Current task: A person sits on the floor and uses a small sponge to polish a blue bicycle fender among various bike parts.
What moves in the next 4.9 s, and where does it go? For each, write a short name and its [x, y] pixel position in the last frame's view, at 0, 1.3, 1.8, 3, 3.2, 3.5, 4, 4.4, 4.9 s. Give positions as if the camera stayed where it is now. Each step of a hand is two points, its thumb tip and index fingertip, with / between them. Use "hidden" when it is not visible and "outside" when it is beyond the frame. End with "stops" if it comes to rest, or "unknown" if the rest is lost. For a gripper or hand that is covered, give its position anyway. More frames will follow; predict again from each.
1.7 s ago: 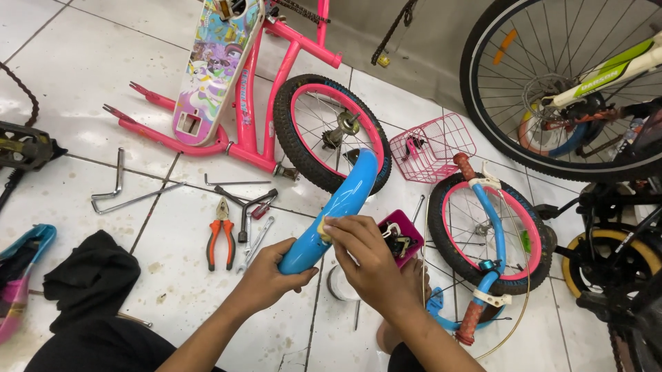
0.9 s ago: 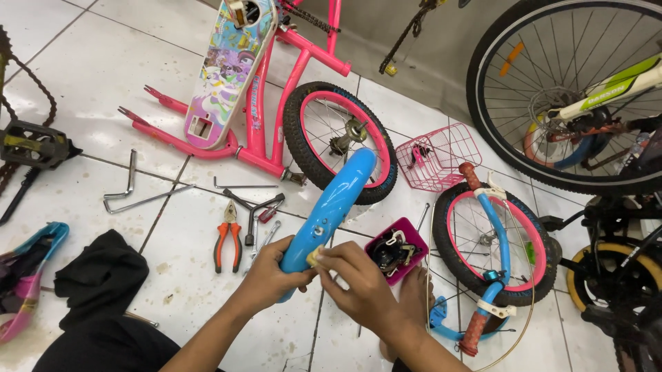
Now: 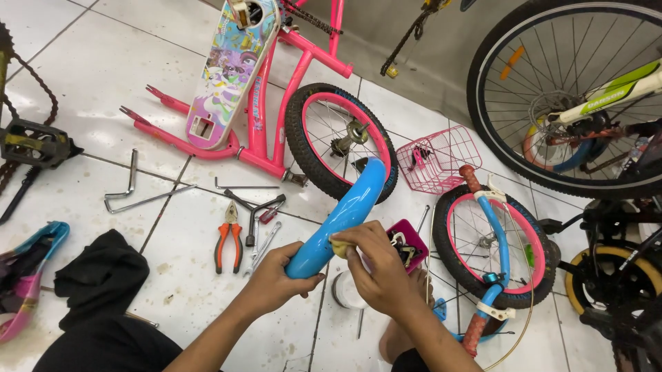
blue bicycle fender: [342, 218] [336, 214] [333, 212] [327, 210] [333, 212] [341, 209] [328, 191] [340, 192] [340, 196]
small yellow sponge: [340, 247] [337, 247] [325, 241] [331, 234] [325, 237] [314, 240] [296, 247] hidden hidden
left hand: [325, 278]/[322, 261] [322, 272]/[320, 256] [325, 278]/[322, 252] [324, 282]/[322, 247] [317, 282]/[316, 259] [319, 281]/[310, 265] [312, 265]/[305, 254] [314, 265]/[293, 262] [301, 260]/[278, 266]
right hand: [347, 246]/[331, 237] [347, 246]/[334, 238] [326, 253]/[325, 233] [331, 247]/[321, 234] [310, 275]/[298, 263] [308, 272]/[300, 261] [309, 261]/[296, 247] [321, 241]/[311, 230] [308, 243]/[301, 232]

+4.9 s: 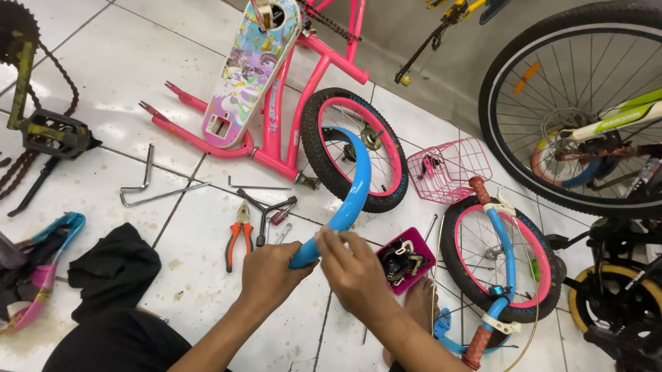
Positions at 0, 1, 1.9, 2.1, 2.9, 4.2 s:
blue bicycle fender: [353, 202] [352, 198] [332, 196] [326, 199] [346, 205] [346, 204]
small yellow sponge: hidden hidden hidden [320, 236] [327, 233] [325, 223]
left hand: [311, 263]/[289, 268] [313, 262]/[288, 269] [317, 275]/[313, 246] [328, 287]/[319, 238] [310, 281]/[329, 227] [292, 237]/[324, 261]
right hand: [323, 248]/[317, 237] [326, 233]/[323, 223] [313, 259]/[306, 248] [322, 248]/[320, 237] [326, 242]/[326, 233] [326, 246]/[321, 223]

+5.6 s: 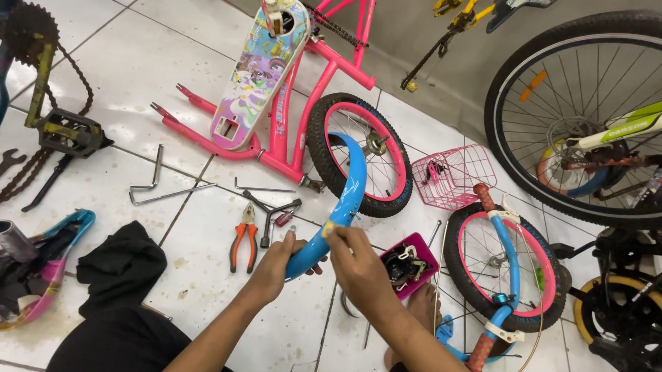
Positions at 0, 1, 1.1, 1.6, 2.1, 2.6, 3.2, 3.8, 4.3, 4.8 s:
blue bicycle fender: [348, 205] [348, 203] [350, 203] [348, 205] [342, 201] [331, 198] [316, 197] [315, 197] [322, 198] [320, 195]
small yellow sponge: [329, 229] [295, 259] [317, 240] [320, 239] [299, 264] [300, 258] [304, 251] [313, 231] [309, 244] [295, 258]
left hand: [291, 231]/[324, 261] [287, 228]/[292, 269] [287, 230]/[313, 269] [283, 228]/[320, 263] [294, 225]/[292, 265] [289, 221]/[287, 259] [274, 220]/[287, 252] [273, 221]/[303, 249] [272, 225]/[299, 259] [266, 222]/[294, 257]
right hand: [325, 246]/[325, 235] [304, 263]/[299, 258] [317, 250]/[314, 243] [317, 254]/[315, 243] [306, 264]/[310, 266] [306, 268]/[309, 259] [307, 256]/[310, 259] [315, 244]/[316, 237] [309, 256]/[311, 250] [301, 263]/[305, 262]

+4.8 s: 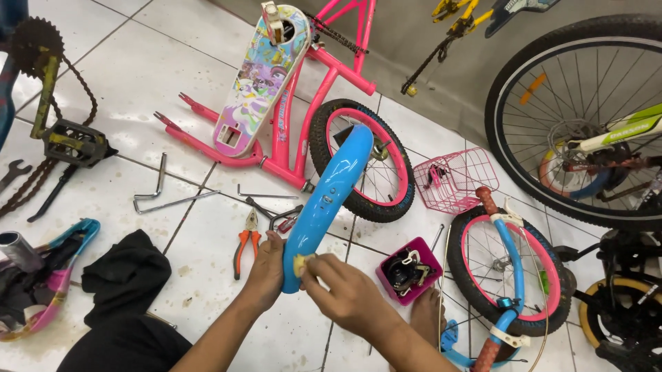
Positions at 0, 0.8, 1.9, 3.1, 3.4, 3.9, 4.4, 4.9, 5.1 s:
blue bicycle fender: [326, 200] [355, 203] [344, 218] [343, 218] [345, 221] [347, 222] [352, 224] [361, 233] [366, 249]
small yellow sponge: [302, 265] [346, 243] [323, 236] [286, 286] [286, 289] [288, 288] [314, 261] [346, 245] [393, 250]
left hand: [272, 228]/[300, 263] [263, 234]/[306, 250] [271, 227]/[319, 245] [273, 223]/[304, 261] [273, 224]/[307, 263] [276, 224]/[310, 261] [282, 227]/[311, 268] [293, 232]/[316, 276] [296, 232]/[329, 274]
right hand: [308, 269]/[312, 268] [351, 242]/[354, 239] [328, 245]/[326, 236] [299, 285]/[299, 292] [299, 289]/[297, 295] [302, 291]/[301, 291] [320, 270]/[317, 267] [353, 255]/[346, 253] [401, 257]/[392, 226]

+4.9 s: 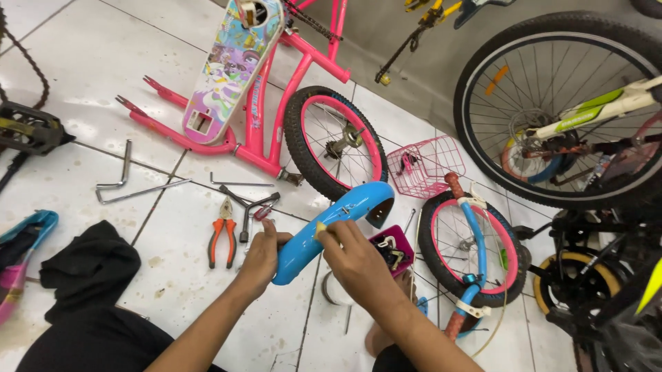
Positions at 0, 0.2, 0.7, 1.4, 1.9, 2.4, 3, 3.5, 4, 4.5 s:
blue bicycle fender: [335, 217] [340, 233] [327, 245] [282, 186] [300, 221] [319, 250] [323, 254] [321, 248] [320, 251] [328, 256]
small yellow sponge: [321, 228] [366, 231] [350, 243] [327, 259] [286, 308] [393, 243] [372, 247] [386, 241] [368, 242] [392, 222]
left hand: [268, 218]/[292, 262] [271, 219]/[305, 259] [271, 219]/[289, 252] [284, 250]/[291, 202] [277, 253]/[288, 220] [307, 271]/[310, 260] [309, 276]/[320, 256] [304, 273]/[314, 250] [307, 276]/[315, 259] [315, 279]/[319, 266]
right hand: [328, 238]/[321, 236] [374, 238]/[364, 209] [383, 255]/[360, 216] [316, 267]/[320, 246] [289, 302]/[278, 280] [405, 247]/[401, 238] [376, 261]/[378, 249] [378, 254]/[384, 246] [371, 254]/[372, 240] [392, 231]/[389, 218]

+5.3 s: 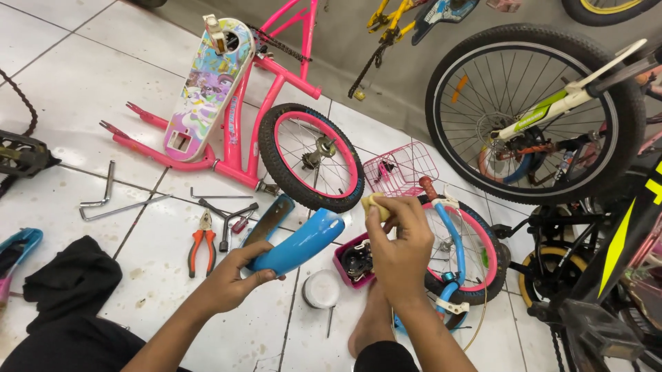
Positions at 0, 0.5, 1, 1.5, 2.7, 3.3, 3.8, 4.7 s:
blue bicycle fender: [292, 249] [292, 249] [285, 244] [285, 245] [280, 237] [282, 239] [288, 252] [286, 247]
small yellow sponge: [374, 206] [346, 212] [349, 203] [343, 207] [315, 239] [323, 229] [343, 222] [336, 230]
left hand: [278, 272]/[283, 264] [275, 271]/[281, 263] [271, 268]/[277, 258] [272, 271]/[277, 268] [267, 263]/[274, 251] [269, 264]/[275, 253] [277, 270]/[281, 268] [272, 268]/[278, 260]
right hand: [370, 209]/[368, 201] [352, 214]/[347, 205] [348, 213]/[343, 204] [343, 220]/[341, 210] [323, 243]/[322, 239] [331, 237]/[331, 229] [349, 228]/[349, 223] [344, 237]/[347, 231]

